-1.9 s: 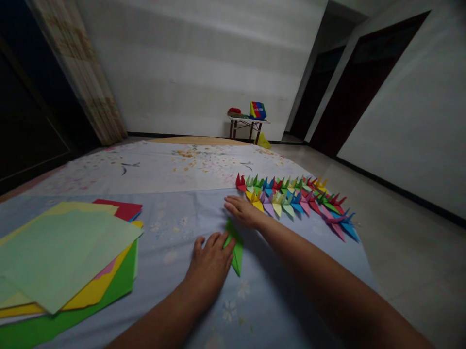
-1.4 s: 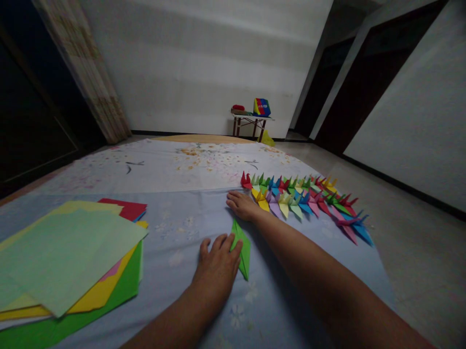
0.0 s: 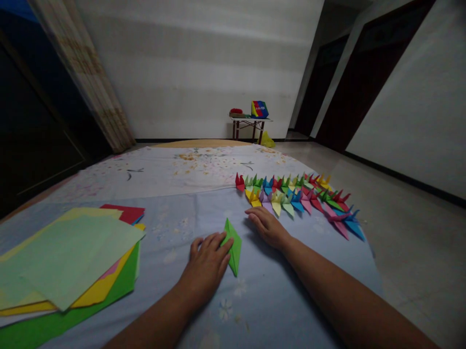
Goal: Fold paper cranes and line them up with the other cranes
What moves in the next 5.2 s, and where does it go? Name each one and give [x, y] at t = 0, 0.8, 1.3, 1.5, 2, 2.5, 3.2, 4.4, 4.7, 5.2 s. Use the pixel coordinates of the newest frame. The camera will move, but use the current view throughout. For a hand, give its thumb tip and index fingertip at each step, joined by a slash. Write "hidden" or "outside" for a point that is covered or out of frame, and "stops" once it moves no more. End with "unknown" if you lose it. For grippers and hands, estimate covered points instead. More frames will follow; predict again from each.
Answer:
green folded origami paper: [233, 246] [233, 246] [233, 246] [233, 246] [233, 246] [233, 246] [232, 242] [221, 236] [226, 238] [224, 238]
left hand: [227, 256]/[234, 241] [227, 255]/[235, 241] [228, 255]/[235, 242] [228, 255]/[235, 242] [230, 261]/[234, 242] [256, 324]/[242, 278] [239, 268]/[234, 252] [224, 235]/[220, 225] [226, 231]/[226, 234] [224, 234]/[225, 234]
right hand: [251, 217]/[244, 213] [234, 240]/[228, 227] [231, 232]/[227, 222] [231, 229]/[227, 218] [230, 233]/[225, 221] unknown

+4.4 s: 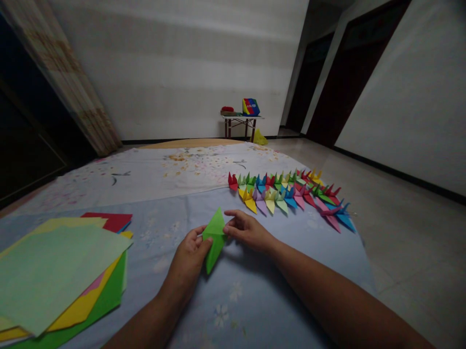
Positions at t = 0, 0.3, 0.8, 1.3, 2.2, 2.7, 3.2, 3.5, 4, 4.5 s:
left hand: [217, 238]/[213, 227] [219, 233]/[220, 237] [218, 236]/[219, 237] [213, 241]/[214, 227] [210, 233]/[214, 230] [210, 229]/[217, 230] [204, 227]/[214, 229] [211, 231]/[219, 234] [209, 241]/[213, 229] [217, 245]/[218, 223]
right hand: [224, 230]/[223, 215] [225, 232]/[221, 218] [226, 239]/[222, 224] [234, 238]/[228, 238] [229, 247]/[230, 243] [228, 253]/[231, 248] [227, 239]/[224, 237] [231, 227]/[230, 227] [228, 240]/[222, 230] [226, 234]/[225, 224]

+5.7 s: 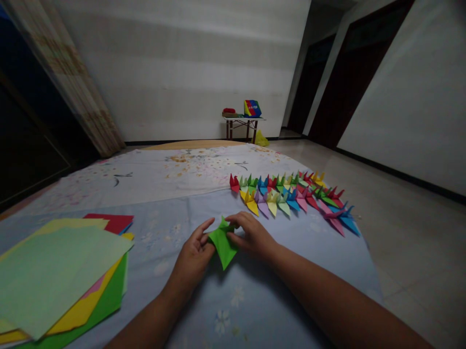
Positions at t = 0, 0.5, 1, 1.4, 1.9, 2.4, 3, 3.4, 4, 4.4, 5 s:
green folded origami paper: [223, 242] [225, 252] [225, 246] [224, 245] [222, 244] [223, 246] [218, 237] [220, 242] [225, 242] [220, 240] [217, 236]
left hand: [221, 241]/[215, 220] [223, 241]/[222, 238] [222, 244]/[221, 238] [220, 238]/[224, 238] [223, 243]/[222, 237] [222, 242]/[221, 241] [212, 231]/[215, 229] [220, 240]/[221, 230] [212, 233]/[220, 224] [217, 237]/[218, 224] [212, 231]/[214, 223]
right hand: [231, 234]/[225, 223] [227, 240]/[227, 236] [228, 242]/[225, 238] [229, 240]/[227, 238] [226, 239]/[229, 231] [225, 241]/[223, 221] [230, 226]/[226, 220] [228, 236]/[226, 233] [229, 227]/[230, 229] [229, 229]/[226, 223] [226, 245]/[225, 243]

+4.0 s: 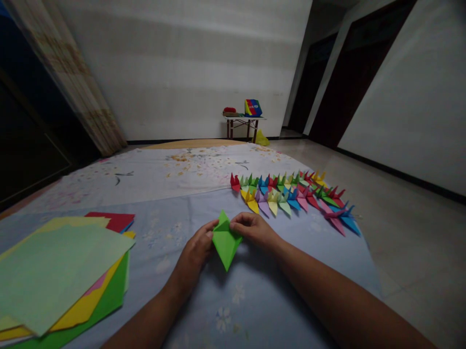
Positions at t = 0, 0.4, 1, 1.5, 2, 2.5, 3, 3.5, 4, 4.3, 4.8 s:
green folded origami paper: [226, 240] [221, 239] [218, 235] [219, 234] [219, 233] [219, 239] [219, 240] [220, 238] [220, 243] [219, 245] [213, 237]
left hand: [213, 231]/[221, 222] [218, 236]/[219, 222] [213, 229]/[215, 222] [211, 228]/[217, 224] [214, 231]/[217, 225] [219, 239]/[213, 220] [218, 236]/[215, 230] [217, 233]/[220, 226] [218, 235]/[222, 227] [220, 235]/[221, 233] [211, 228]/[213, 230]
right hand: [230, 226]/[231, 228] [230, 228]/[227, 222] [227, 243]/[226, 242] [228, 241]/[231, 245] [230, 226]/[231, 231] [229, 229]/[229, 231] [227, 233]/[227, 234] [227, 230]/[227, 231] [225, 232]/[224, 231] [222, 232]/[222, 232] [227, 221]/[227, 230]

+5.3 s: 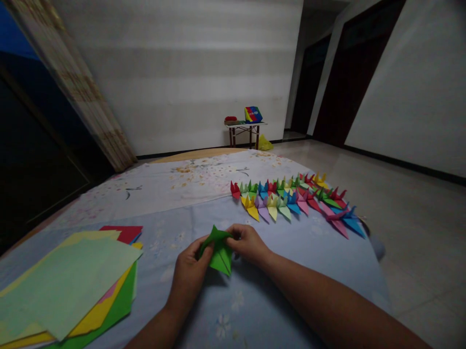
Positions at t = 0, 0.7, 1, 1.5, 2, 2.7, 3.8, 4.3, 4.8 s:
green folded origami paper: [219, 249] [224, 241] [220, 236] [221, 238] [223, 242] [221, 246] [219, 253] [220, 251] [227, 255]
left hand: [215, 245]/[216, 237] [225, 237]/[224, 232] [221, 230]/[220, 227] [222, 229]/[225, 229] [229, 237]/[225, 228] [226, 230]/[225, 234] [218, 225]/[219, 232] [221, 226]/[222, 232] [227, 231]/[229, 235]
right hand: [227, 242]/[224, 241] [228, 234]/[230, 236] [233, 219]/[231, 226] [227, 230]/[228, 231] [232, 225]/[231, 230] [226, 240]/[231, 237] [225, 246]/[229, 243] [226, 244]/[230, 241] [230, 227]/[233, 230]

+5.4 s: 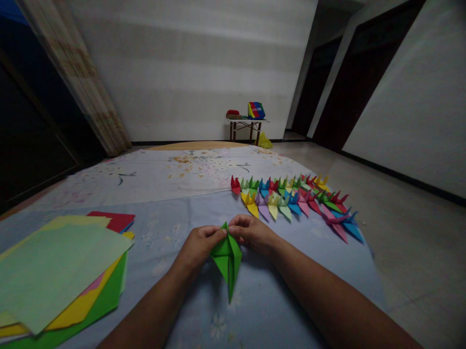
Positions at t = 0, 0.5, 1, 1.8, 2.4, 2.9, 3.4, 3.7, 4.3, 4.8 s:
green folded origami paper: [228, 257] [228, 257] [228, 257] [229, 258] [226, 250] [220, 243] [215, 239] [218, 240] [220, 244] [222, 244]
left hand: [231, 230]/[231, 235] [232, 231]/[232, 237] [232, 232]/[231, 238] [236, 241]/[233, 239] [231, 232]/[227, 230] [223, 226]/[220, 225] [220, 225]/[215, 223] [219, 231]/[214, 215] [217, 235]/[220, 231] [219, 229]/[220, 221]
right hand: [230, 231]/[231, 230] [229, 230]/[231, 230] [228, 230]/[231, 231] [230, 231]/[233, 231] [226, 226]/[228, 234] [224, 238]/[231, 238] [223, 253]/[222, 238] [228, 254]/[226, 226] [230, 260]/[227, 258] [233, 266]/[229, 260]

